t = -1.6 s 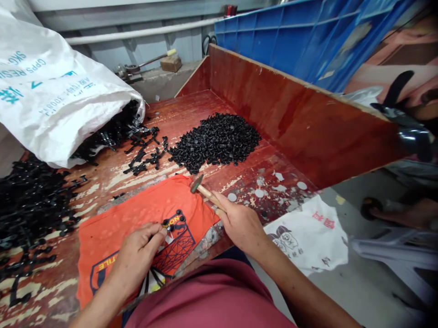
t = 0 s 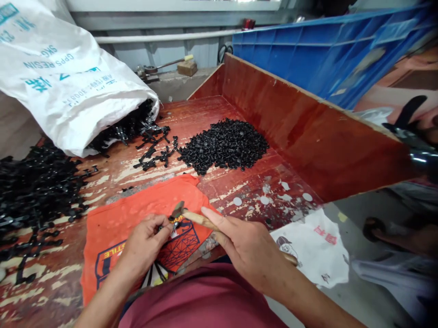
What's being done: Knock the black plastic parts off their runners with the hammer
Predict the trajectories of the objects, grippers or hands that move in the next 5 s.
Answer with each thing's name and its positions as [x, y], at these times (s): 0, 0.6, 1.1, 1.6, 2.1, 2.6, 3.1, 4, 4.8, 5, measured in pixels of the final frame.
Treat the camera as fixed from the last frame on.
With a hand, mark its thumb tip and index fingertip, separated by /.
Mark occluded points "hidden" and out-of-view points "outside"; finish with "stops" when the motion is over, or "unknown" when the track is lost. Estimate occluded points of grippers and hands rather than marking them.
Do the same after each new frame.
wooden-handled hammer: [204, 221] [202, 231] [201, 228] [224, 201] [240, 216] stops
black plastic runner: [163, 226] [164, 225] [165, 224] [152, 237] [145, 232] [126, 238] [103, 245] [105, 247] [111, 246] [114, 244]
left hand: [173, 224]/[167, 237] [170, 224]/[169, 239] [170, 224]/[168, 239] [161, 222]/[156, 234] [147, 227]/[155, 225] [129, 240]/[135, 233] [103, 243]/[112, 238] [113, 244]/[121, 240] [118, 244]/[126, 239] [122, 241]/[129, 238]
right hand: [218, 231]/[203, 209] [214, 238]/[199, 219] [212, 236]/[199, 214] [229, 209]/[224, 200] [195, 214]/[189, 214] [184, 208]/[185, 212] [159, 218]/[161, 218] [170, 212]/[169, 210] [187, 221]/[185, 223] [179, 216]/[179, 220]

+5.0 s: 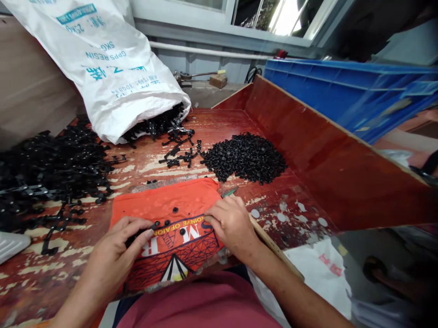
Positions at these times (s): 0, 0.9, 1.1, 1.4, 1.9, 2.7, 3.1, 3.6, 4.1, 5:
wooden-handled hammer: [259, 231] [259, 231] [259, 231] [259, 231] [232, 195] [197, 223] [200, 220] [196, 225] [192, 227] [166, 210]
black plastic runner: [142, 232] [152, 228] [154, 228] [152, 227] [150, 227] [149, 225] [148, 227] [149, 226] [148, 229] [143, 224]
left hand: [151, 230]/[153, 229] [161, 224]/[161, 228] [161, 226]/[162, 230] [161, 224]/[159, 234] [159, 224]/[157, 231] [161, 224]/[158, 222] [158, 227]/[157, 233] [158, 225]/[159, 231] [160, 225]/[156, 214] [132, 236]/[131, 239]
right hand: [204, 216]/[203, 220] [169, 224]/[170, 225] [170, 223]/[171, 224] [171, 225]/[169, 222] [222, 210]/[223, 206] [208, 239]/[189, 212] [209, 234]/[195, 209] [205, 239]/[191, 214] [202, 240]/[187, 213] [178, 218]/[163, 197]

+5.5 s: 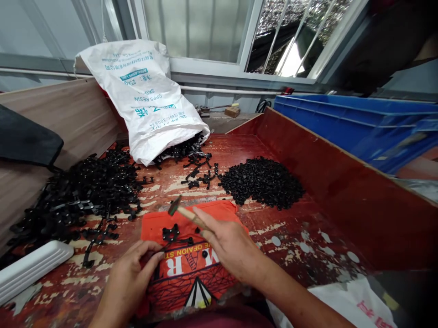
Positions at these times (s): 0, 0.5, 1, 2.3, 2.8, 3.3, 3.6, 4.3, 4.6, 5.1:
wooden-handled hammer: [196, 220] [261, 227] [260, 224] [275, 251] stops
orange printed cloth: [193, 251] [193, 251] [193, 251] [193, 251] [193, 251] [194, 252] [194, 257] [196, 261] [195, 259] [196, 257]
small bunch of black plastic runners: [200, 179] [200, 179] [203, 180] [182, 188] [170, 193] stops
handful of small black plastic parts: hidden hidden hidden [241, 183] [236, 181] [199, 224] stops
left hand: [161, 249]/[160, 252] [176, 178]/[175, 179] [211, 181]/[209, 177] [183, 181]/[182, 177] [203, 244]/[205, 238] [196, 288]/[199, 271] [191, 307]/[197, 313] [170, 260]/[171, 261] [165, 323]/outside [156, 276]/[152, 287]
right hand: [208, 232]/[195, 209] [266, 235]/[256, 218] [265, 233]/[260, 220] [232, 194]/[237, 175] [229, 184]/[229, 179] [219, 244]/[218, 237] [234, 303]/[238, 298] [208, 267]/[205, 272] [213, 278]/[197, 275] [186, 298]/[181, 309]

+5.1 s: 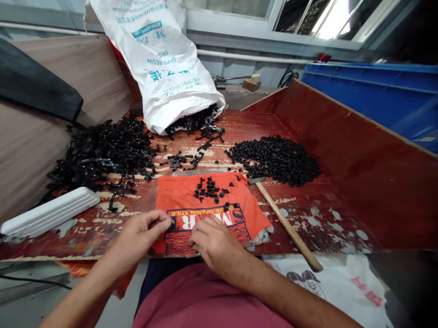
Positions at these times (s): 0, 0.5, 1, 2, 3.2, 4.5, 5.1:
left hand: [171, 221]/[168, 230] [175, 216]/[172, 225] [219, 206]/[217, 208] [182, 203]/[180, 209] [191, 197]/[193, 202] [199, 194]/[198, 198] [181, 203]/[181, 207]
right hand: [197, 241]/[192, 249] [179, 235]/[182, 236] [244, 204]/[238, 204] [203, 214]/[199, 212] [194, 240]/[198, 238] [212, 230]/[215, 230] [197, 187]/[199, 187]

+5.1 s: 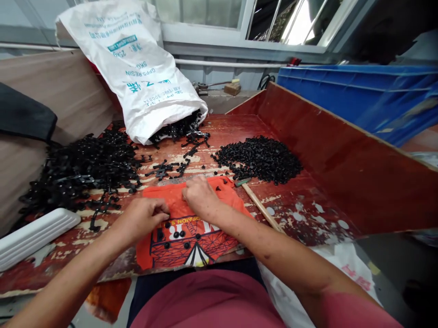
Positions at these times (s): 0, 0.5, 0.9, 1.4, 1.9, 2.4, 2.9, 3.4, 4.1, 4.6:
left hand: [165, 214]/[166, 219] [176, 220]/[179, 222] [171, 235]/[171, 242] [187, 199]/[190, 202] [153, 213]/[153, 213] [154, 221]/[162, 218] [149, 220]/[153, 218] [147, 232]/[152, 232] [171, 193]/[175, 195] [151, 209]/[151, 215]
right hand: [182, 197]/[185, 196] [188, 228]/[191, 228] [184, 229]/[187, 233] [203, 201]/[201, 203] unknown

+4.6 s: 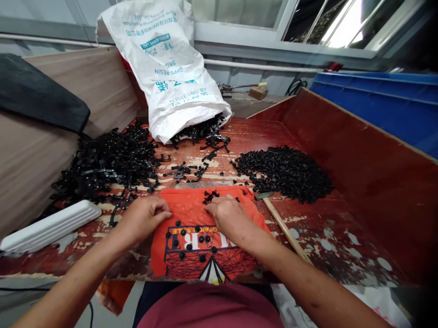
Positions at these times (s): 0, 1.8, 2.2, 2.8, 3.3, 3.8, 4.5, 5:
left hand: [169, 213]/[168, 219] [158, 192]/[161, 195] [204, 200]/[206, 204] [178, 201]/[175, 201] [182, 210]/[183, 212] [201, 192]/[201, 196] [201, 188]/[204, 191] [216, 200]/[221, 202]
right hand: [214, 212]/[207, 215] [184, 199]/[174, 198] [218, 198]/[213, 197] [206, 198]/[201, 203] [204, 207]/[201, 209] [198, 216]/[196, 220] [193, 216]/[193, 218] [236, 205]/[232, 206]

